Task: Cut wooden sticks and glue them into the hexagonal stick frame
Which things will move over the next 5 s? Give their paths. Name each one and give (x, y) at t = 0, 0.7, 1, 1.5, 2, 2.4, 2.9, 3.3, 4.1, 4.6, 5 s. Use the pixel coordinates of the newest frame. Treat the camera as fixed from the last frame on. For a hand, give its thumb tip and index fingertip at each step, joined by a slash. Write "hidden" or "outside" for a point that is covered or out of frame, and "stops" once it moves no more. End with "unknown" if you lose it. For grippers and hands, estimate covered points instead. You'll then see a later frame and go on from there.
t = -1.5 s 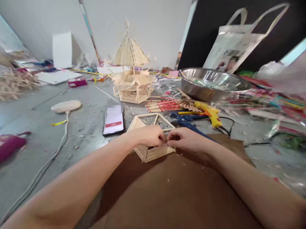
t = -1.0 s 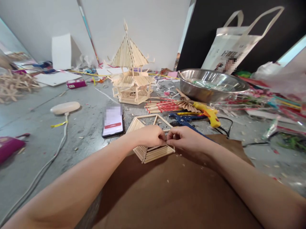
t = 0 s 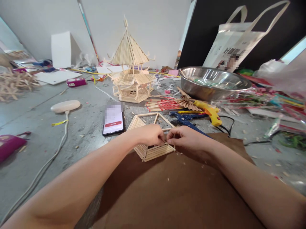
short wooden stick: (157, 146) (157, 146) (162, 139) (170, 129) (177, 125) (230, 172) (211, 200) (202, 194) (206, 155) (193, 145) (180, 126)
blue cutting pliers: (187, 123) (187, 123) (187, 123) (187, 123) (187, 123) (187, 123) (187, 123) (187, 123) (187, 123) (201, 119) (228, 99)
left hand: (162, 145)/(163, 146) (163, 144)/(163, 146) (164, 143)/(163, 146) (168, 131)/(165, 133) (173, 127)/(170, 130) (219, 172)/(214, 173) (204, 200)/(208, 191) (197, 196)/(196, 190) (199, 160)/(195, 163) (188, 149)/(186, 154) (175, 132)/(177, 134)
right hand: (169, 142)/(170, 144) (170, 142)/(169, 144) (170, 143)/(170, 145) (173, 130)/(171, 132) (193, 121)/(195, 124) (194, 110)/(193, 113) (211, 132)/(204, 133) (200, 170)/(189, 149) (204, 130)/(200, 126) (202, 123)/(205, 121) (234, 109)/(222, 117)

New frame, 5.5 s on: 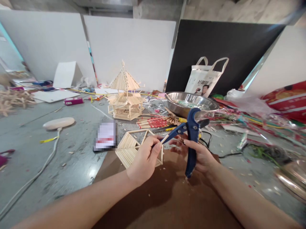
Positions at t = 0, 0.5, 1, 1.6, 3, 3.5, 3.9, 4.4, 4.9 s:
short wooden stick: (164, 139) (159, 135) (164, 142) (165, 143) (164, 144) (168, 146) (169, 147) (166, 144) (168, 144)
blue cutting pliers: (190, 131) (201, 129) (171, 145) (170, 146) (170, 148) (172, 149) (173, 151) (172, 148) (173, 148)
left hand: (159, 143)/(160, 151) (157, 140)/(158, 146) (161, 144)/(162, 146) (161, 147)/(163, 147) (161, 148)/(161, 153) (167, 150)/(162, 159) (166, 152)/(161, 162) (164, 148)/(167, 150) (167, 149)/(164, 156)
right hand: (185, 140)/(177, 135) (186, 139)/(185, 133) (174, 154)/(170, 138) (171, 155)/(170, 142) (174, 156)/(170, 144) (176, 157)/(171, 142) (175, 159)/(171, 145) (175, 156)/(171, 144) (176, 156)/(172, 142)

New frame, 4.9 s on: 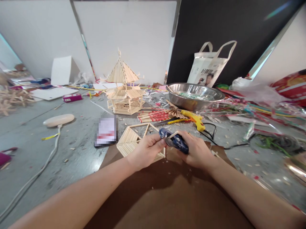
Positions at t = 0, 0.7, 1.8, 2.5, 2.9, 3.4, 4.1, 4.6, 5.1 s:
left hand: (169, 142)/(167, 150) (166, 143)/(165, 151) (167, 143)/(165, 152) (164, 139)/(166, 143) (168, 141)/(166, 149) (167, 145)/(164, 154) (169, 139)/(166, 147) (166, 137)/(166, 143) (168, 141)/(167, 150)
right hand: (179, 149)/(174, 135) (177, 151)/(174, 139) (178, 151)/(173, 137) (178, 148)/(173, 137) (180, 149)/(173, 135) (180, 152)/(173, 138) (179, 150)/(175, 140) (181, 149)/(177, 142) (182, 149)/(171, 131)

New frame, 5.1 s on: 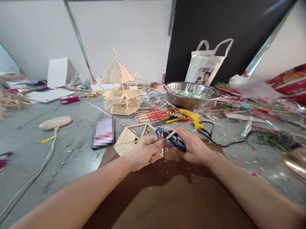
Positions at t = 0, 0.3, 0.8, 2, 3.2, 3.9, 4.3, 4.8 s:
short wooden stick: (168, 137) (167, 136) (159, 129) (165, 144) (168, 146) (165, 145) (157, 146) (146, 153)
blue cutting pliers: (174, 139) (173, 138) (177, 129) (174, 132) stops
left hand: (165, 141)/(164, 150) (163, 140)/(157, 150) (158, 133)/(159, 138) (164, 147)/(161, 154) (169, 153)/(166, 161) (165, 147)/(165, 149) (157, 149)/(152, 150) (152, 152)/(147, 153)
right hand: (180, 149)/(168, 131) (177, 146)/(169, 126) (176, 135)/(183, 122) (170, 146)/(168, 144) (173, 146)/(169, 146) (172, 146)/(167, 144) (168, 146)/(163, 143) (167, 149)/(163, 147)

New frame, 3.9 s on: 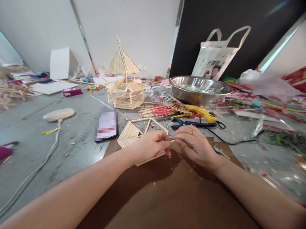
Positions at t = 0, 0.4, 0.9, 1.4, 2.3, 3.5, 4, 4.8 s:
short wooden stick: (171, 141) (162, 142) (150, 148) (146, 150) (148, 150) (147, 150) (147, 150) (151, 136)
left hand: (172, 144)/(171, 145) (162, 144)/(156, 146) (156, 148)/(152, 149) (155, 149)/(151, 150) (154, 150)/(153, 149) (154, 148)/(152, 150) (154, 149)/(152, 149) (154, 132)/(151, 135)
right hand: (178, 142)/(173, 140) (174, 142)/(169, 139) (172, 145)/(168, 143) (172, 145)/(168, 144) (168, 154)/(158, 148) (166, 155)/(156, 149) (172, 144)/(164, 137) (189, 131)/(199, 136)

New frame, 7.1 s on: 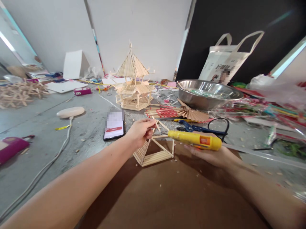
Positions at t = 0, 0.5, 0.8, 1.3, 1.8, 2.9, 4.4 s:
short wooden stick: (156, 125) (157, 125) (157, 125) (157, 125) (164, 135) (164, 135) (158, 141)
yellow hot glue gun: hidden (198, 140) (198, 140) (198, 139) (203, 131) (203, 131) (217, 116)
left hand: (157, 121)/(155, 124) (157, 121)/(156, 125) (157, 121)/(156, 125) (158, 121)/(156, 126) (167, 129)/(164, 132) (167, 131)/(165, 133) (165, 138)/(163, 140)

